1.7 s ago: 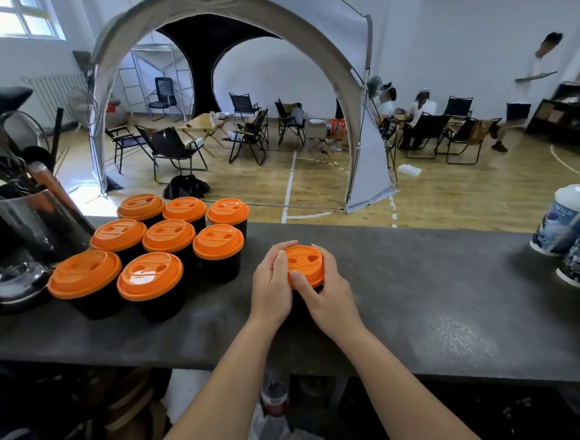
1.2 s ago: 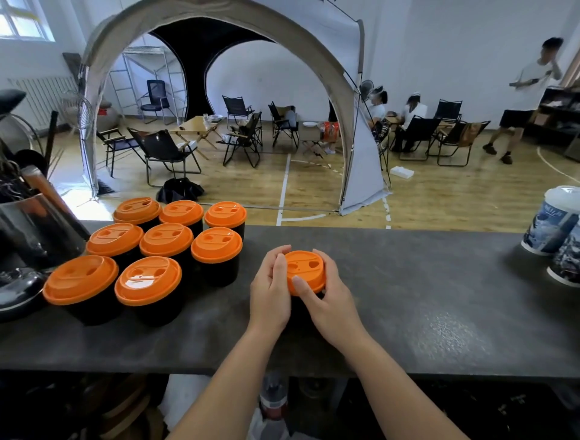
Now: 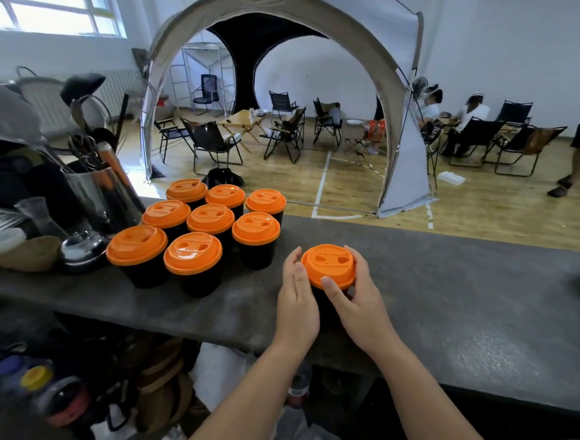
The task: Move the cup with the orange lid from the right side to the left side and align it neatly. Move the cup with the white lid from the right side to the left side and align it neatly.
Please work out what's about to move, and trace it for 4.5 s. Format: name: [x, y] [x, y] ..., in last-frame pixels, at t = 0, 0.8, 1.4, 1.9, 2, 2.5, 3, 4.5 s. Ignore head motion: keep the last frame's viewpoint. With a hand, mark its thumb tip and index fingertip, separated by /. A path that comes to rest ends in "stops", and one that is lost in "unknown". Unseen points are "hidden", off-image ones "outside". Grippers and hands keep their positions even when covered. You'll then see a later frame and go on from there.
black cup with orange lid: [328, 274] [246, 272] [253, 273] stops
blue printed cup with white lid: hidden hidden hidden outside outside outside outside [397, 266]
left hand: [299, 261]/[301, 246] [214, 275]/[228, 257] [240, 254]/[257, 237] [412, 250]/[434, 244] [462, 261]/[484, 258] outside outside [378, 231]/[383, 217]
right hand: [318, 278]/[340, 247] [216, 292]/[263, 243] [289, 278]/[324, 245] [495, 287]/[514, 268] [551, 301]/[568, 281] outside outside [420, 236]/[406, 220]

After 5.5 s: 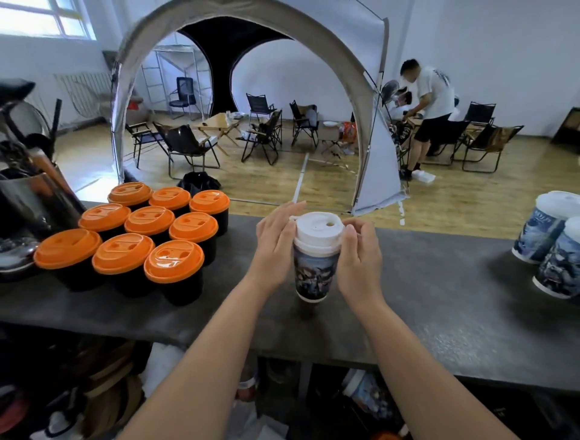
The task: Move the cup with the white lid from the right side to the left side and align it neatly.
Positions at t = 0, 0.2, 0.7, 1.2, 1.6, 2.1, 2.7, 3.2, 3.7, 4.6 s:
blue printed cup with white lid: [316, 256] [320, 256] [320, 256] [318, 259] [323, 258] [323, 251] [320, 258] [319, 256] [324, 265] [254, 203]
left hand: [287, 220]/[304, 206] [292, 221]/[312, 216] [295, 232]/[312, 220] [286, 216]/[303, 212] [301, 228]/[315, 219] [296, 229]/[312, 219] [294, 231]/[306, 217] [295, 229]/[309, 218] [303, 275]/[299, 252] [248, 214]/[235, 198]
right hand: [350, 228]/[340, 224] [349, 221]/[329, 214] [344, 234]/[327, 224] [346, 233]/[340, 223] [347, 229]/[327, 220] [349, 233]/[332, 221] [343, 239]/[334, 220] [345, 234]/[334, 219] [316, 288]/[328, 246] [255, 218]/[271, 190]

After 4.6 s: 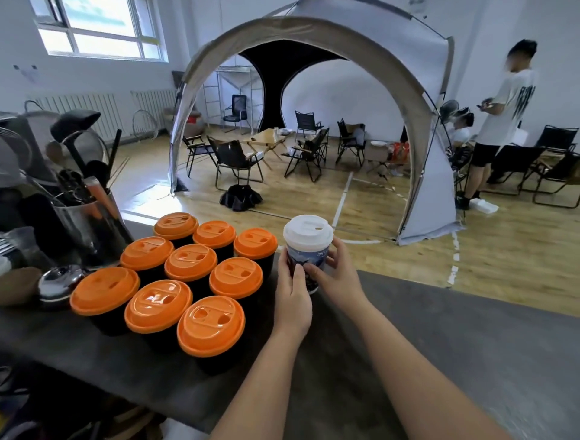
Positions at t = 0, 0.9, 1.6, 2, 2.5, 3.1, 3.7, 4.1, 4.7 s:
blue printed cup with white lid: outside outside outside outside outside [492, 327] [367, 324] [377, 327] [376, 324]
left hand: [298, 265]/[285, 242] [296, 287]/[307, 270] outside outside outside [449, 312]/[473, 328] [331, 311]/[349, 318] [327, 299]/[329, 283] [347, 289]/[368, 276]
right hand: [305, 268]/[326, 234] [338, 281]/[358, 257] outside outside outside [464, 338]/[500, 305] [363, 347]/[382, 292] [404, 335]/[413, 269] [411, 296]/[387, 280]

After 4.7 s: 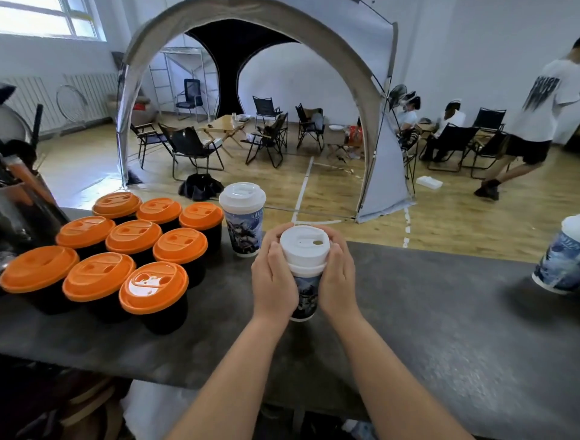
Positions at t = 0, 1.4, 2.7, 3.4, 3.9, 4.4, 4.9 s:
blue printed cup with white lid: [304, 270] [314, 276] [320, 277] [318, 291] [326, 278] [325, 270] [273, 281]
left hand: [275, 241]/[295, 229] [285, 256]/[299, 238] [288, 253]/[301, 234] [283, 241]/[289, 225] [313, 249]/[321, 229] [298, 253]/[310, 234] [235, 259]/[254, 249]
right hand: [332, 243]/[313, 231] [341, 252]/[322, 240] [346, 255]/[329, 238] [352, 250]/[331, 242] [355, 248]/[335, 235] [355, 250]/[335, 234] [262, 294]/[283, 238]

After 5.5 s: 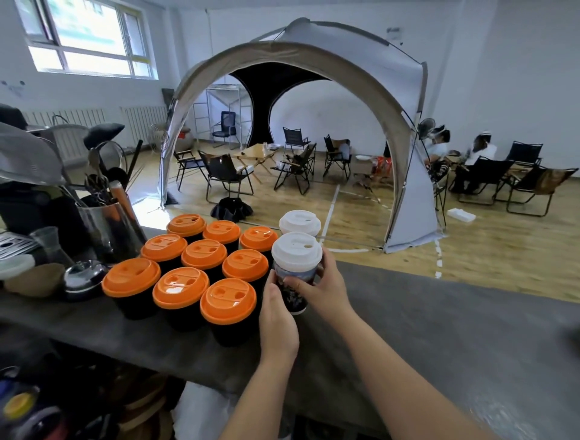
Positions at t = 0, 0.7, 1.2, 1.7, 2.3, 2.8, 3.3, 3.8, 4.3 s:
blue printed cup with white lid: hidden hidden hidden outside outside outside [550, 328] [415, 324] [419, 325]
left hand: [271, 282]/[272, 264] [284, 281]/[271, 264] [300, 307]/[303, 288] [452, 280]/[463, 271] outside outside [474, 308]/[474, 290] [394, 298]/[387, 282] [426, 316]/[378, 272]
right hand: [285, 281]/[307, 246] [281, 276]/[306, 242] [336, 286]/[363, 255] outside outside outside [539, 311]/[520, 290] [415, 278]/[390, 284] [431, 289]/[414, 276]

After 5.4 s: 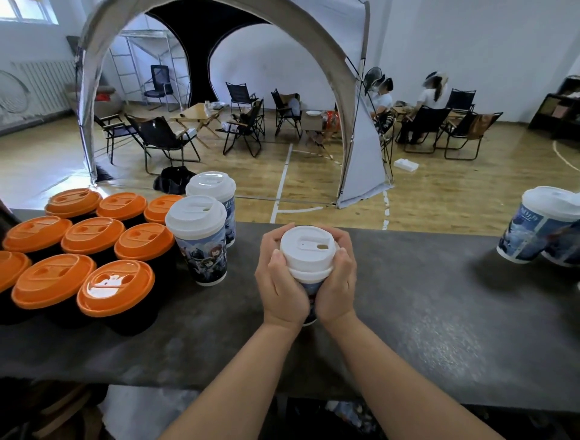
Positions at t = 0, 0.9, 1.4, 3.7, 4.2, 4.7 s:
blue printed cup with white lid: [307, 269] [321, 278] [322, 274] hidden [178, 288] [171, 289]
left hand: [279, 248]/[296, 231] [291, 256]/[309, 238] [295, 247]/[316, 234] unknown
right hand: [334, 243]/[315, 233] [349, 253]/[329, 240] [348, 248]/[329, 237] unknown

